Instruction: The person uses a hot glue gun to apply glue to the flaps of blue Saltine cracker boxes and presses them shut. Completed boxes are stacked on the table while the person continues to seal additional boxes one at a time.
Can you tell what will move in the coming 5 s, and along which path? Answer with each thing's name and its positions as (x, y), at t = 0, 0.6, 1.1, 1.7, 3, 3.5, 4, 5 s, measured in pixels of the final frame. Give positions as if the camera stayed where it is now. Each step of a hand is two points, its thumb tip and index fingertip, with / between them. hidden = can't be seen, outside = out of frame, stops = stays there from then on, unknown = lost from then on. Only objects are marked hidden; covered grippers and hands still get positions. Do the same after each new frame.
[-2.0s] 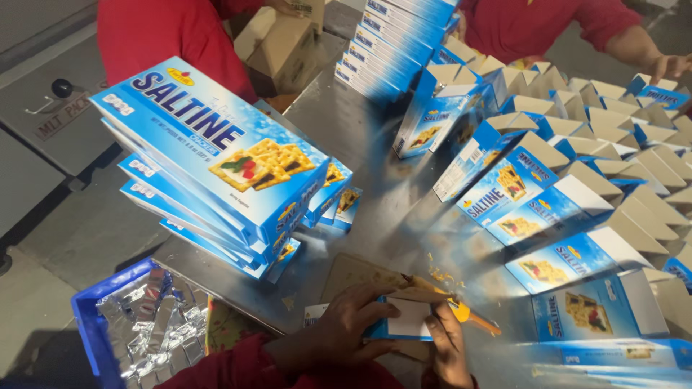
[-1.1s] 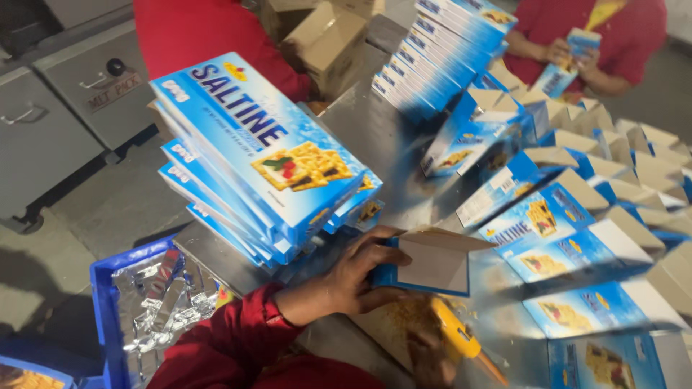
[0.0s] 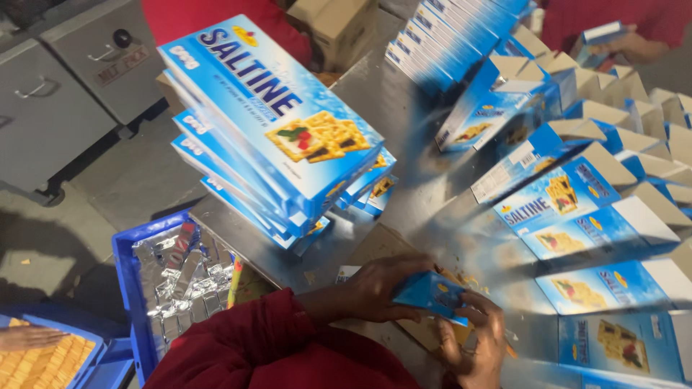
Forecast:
yellow hot glue gun: (463, 330) (463, 330) (463, 330) (463, 330) (463, 330) (463, 330) (456, 292) (498, 336)
blue Saltine cracker box: (432, 297) (482, 160) (345, 86) stops
blue Saltine cracker box: (554, 194) (554, 194) (554, 194) (566, 197) (386, 266) (392, 271) (391, 258) (434, 272)
left hand: (417, 322)/(427, 264) (337, 247)/(343, 228) (328, 220)/(317, 183) (373, 317)/(395, 313) (372, 290)/(384, 255) (378, 285)/(384, 259) (382, 300)/(382, 263) (414, 307)/(414, 271)
right hand: (440, 320)/(461, 304) (513, 210)/(559, 208) (382, 209)/(381, 182) (584, 180)/(595, 163) (401, 293)/(412, 260) (410, 286)/(418, 266) (463, 293)/(475, 282) (469, 338)/(489, 336)

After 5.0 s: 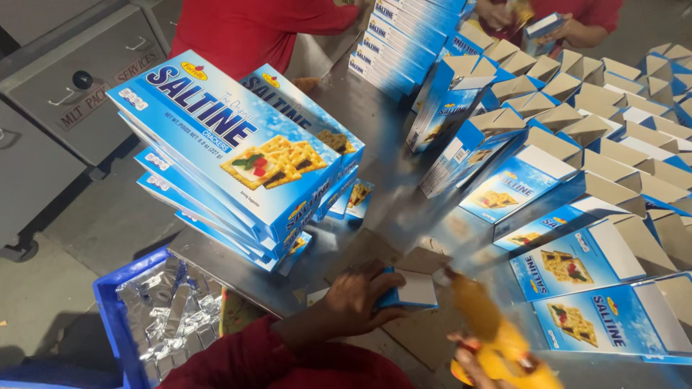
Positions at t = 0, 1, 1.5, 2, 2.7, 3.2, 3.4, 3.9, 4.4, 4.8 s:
yellow hot glue gun: (492, 330) (457, 313) (453, 306) (442, 307) stops
blue Saltine cracker box: (409, 286) (398, 283) (397, 289) (386, 294) (390, 297) (401, 313) (418, 236) (417, 172) (403, 143) (374, 139)
left hand: (404, 316)/(399, 280) (392, 314)/(387, 278) (391, 321)/(385, 284) (387, 323)/(375, 294) (393, 329)/(379, 302) (354, 334)/(352, 294) (325, 323)/(320, 289) (309, 319)/(306, 312) (340, 212)/(348, 141) (332, 217)/(342, 152)
right hand: (467, 334)/(486, 329) (437, 326)/(448, 320) (454, 318)/(469, 327) (424, 311)/(441, 263) (398, 318)/(416, 300) (424, 338)/(435, 297) (468, 280)/(485, 263) (449, 198)/(463, 186) (425, 165)/(437, 149) (378, 161)/(392, 140)

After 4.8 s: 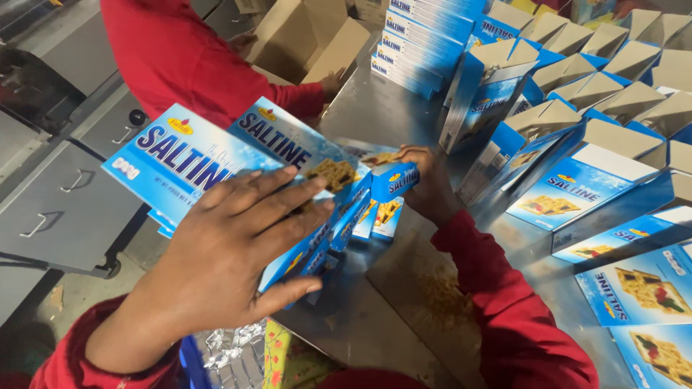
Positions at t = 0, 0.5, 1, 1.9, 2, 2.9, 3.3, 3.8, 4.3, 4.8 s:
yellow hot glue gun: (462, 365) (462, 365) (462, 365) (462, 365) (462, 365) (462, 365) (462, 365) (480, 349) (490, 340) (571, 379)
blue Saltine cracker box: (378, 168) (366, 158) (368, 160) hidden hidden hidden hidden hidden hidden hidden
blue Saltine cracker box: (514, 153) (514, 153) (514, 153) (514, 153) (514, 153) (384, 311) (394, 327) (434, 344) (419, 356) (406, 324)
left hand: (318, 283)/(322, 210) (314, 288)/(294, 223) (279, 354)/(258, 338) (288, 325)/(251, 298) (296, 326)/(261, 299) (357, 362)/(347, 296) (377, 358)/(361, 305) outside/(400, 351) outside/(406, 353) (397, 356)/(393, 314)
right hand: (391, 183)/(403, 162) (408, 164)/(391, 149) (387, 186)/(386, 168) (443, 270)/(433, 242) (459, 242)/(451, 201) (447, 352)/(436, 351) (416, 369)/(429, 331) (467, 338)/(473, 328) (477, 370)/(496, 358) outside/(541, 368)

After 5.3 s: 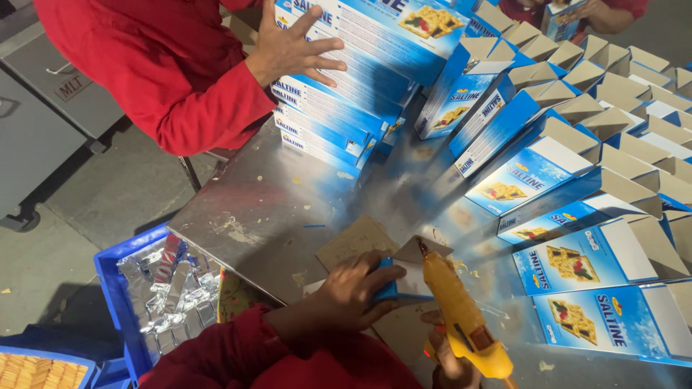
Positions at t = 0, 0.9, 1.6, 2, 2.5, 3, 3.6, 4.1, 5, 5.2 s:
yellow hot glue gun: (462, 313) (436, 303) (430, 296) (430, 296) (430, 296) (430, 296) (430, 296) (430, 296) (436, 299) (429, 309)
blue Saltine cracker box: (402, 277) (384, 269) (382, 284) (319, 215) (294, 184) stops
blue Saltine cracker box: (521, 180) (521, 180) (521, 180) (521, 180) (521, 180) (512, 164) (367, 261) (357, 286) (391, 289) (388, 283)
left hand: (397, 306)/(400, 271) (381, 303)/(377, 270) (371, 309)/(366, 257) (315, 239)/(317, 208) (318, 289)/(322, 252) (327, 287)/(330, 258) (362, 305)/(335, 243) (343, 295)/(337, 278) (381, 320)/(383, 285) (376, 312)/(379, 280)
right hand: (433, 334)/(443, 318) (437, 317)/(441, 307) (407, 304)/(419, 299) (427, 315)/(430, 307) (520, 206)/(544, 189) (522, 152)/(536, 134) (403, 278)/(384, 272) (375, 307)/(377, 274) (419, 321)/(438, 309) (414, 329)/(428, 309)

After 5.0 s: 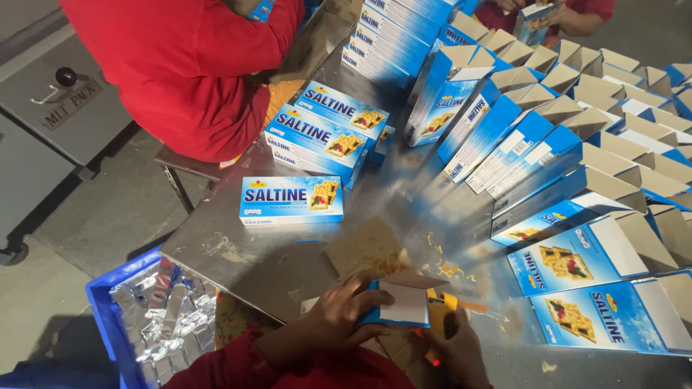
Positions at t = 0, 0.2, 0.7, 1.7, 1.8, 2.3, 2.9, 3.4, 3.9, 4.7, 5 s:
yellow hot glue gun: (440, 311) (434, 322) (500, 337) (462, 311) (464, 289) (440, 309) (444, 301) (451, 305) stops
blue Saltine cracker box: (395, 303) (391, 297) (395, 286) (395, 297) (395, 296) (389, 290) (390, 298) (380, 304) (378, 307) (310, 191) (306, 192)
left hand: (386, 335)/(386, 299) (381, 327)/(382, 294) (390, 315)/(381, 274) (394, 330)/(383, 288) (393, 331)/(383, 289) (385, 323)/(374, 282) (386, 330)/(378, 290) (380, 334)/(363, 297) (379, 337)/(364, 306) (304, 234)/(311, 203) (298, 227)/(306, 200)
right hand: (425, 334)/(442, 321) (420, 343)/(432, 322) (472, 362)/(480, 331) (438, 319)/(450, 313) (443, 301)/(456, 294) (423, 332)/(416, 314) (428, 301)/(433, 289) (452, 310)/(469, 319) (394, 324)/(406, 301) (422, 313)/(427, 305) (423, 315)/(426, 310)

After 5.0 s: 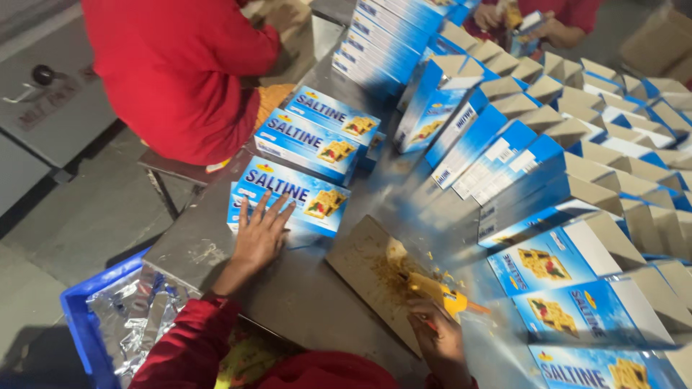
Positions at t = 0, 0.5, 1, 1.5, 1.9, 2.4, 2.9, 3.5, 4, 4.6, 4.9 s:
yellow hot glue gun: (438, 295) (438, 295) (438, 295) (438, 295) (438, 295) (438, 295) (438, 295) (438, 295) (437, 300) (425, 337) (501, 344)
blue Saltine cracker box: (292, 194) (306, 178) (291, 181) stops
blue Saltine cracker box: (527, 205) (527, 205) (533, 216) (525, 208) (353, 291) (345, 292) (355, 306) (382, 325) (377, 315) stops
left hand: (284, 230)/(292, 203) (291, 218)/(296, 185) (322, 307)/(330, 270) (334, 316)/(341, 276) (360, 319)/(349, 273) (322, 311)/(307, 262) (327, 308)/(337, 283) (367, 349)/(369, 317) (369, 348)/(365, 315) (367, 349)/(363, 315) (373, 347)/(370, 312)
right hand: (411, 316)/(414, 312) (502, 292)/(508, 284) (555, 199)/(563, 197) (548, 200)/(541, 197) (370, 328)/(367, 328) (373, 317)/(391, 275) (375, 329)/(402, 292) (421, 316)/(420, 309) (430, 316)/(455, 315) (410, 341)/(428, 322) (464, 354)/(475, 332)

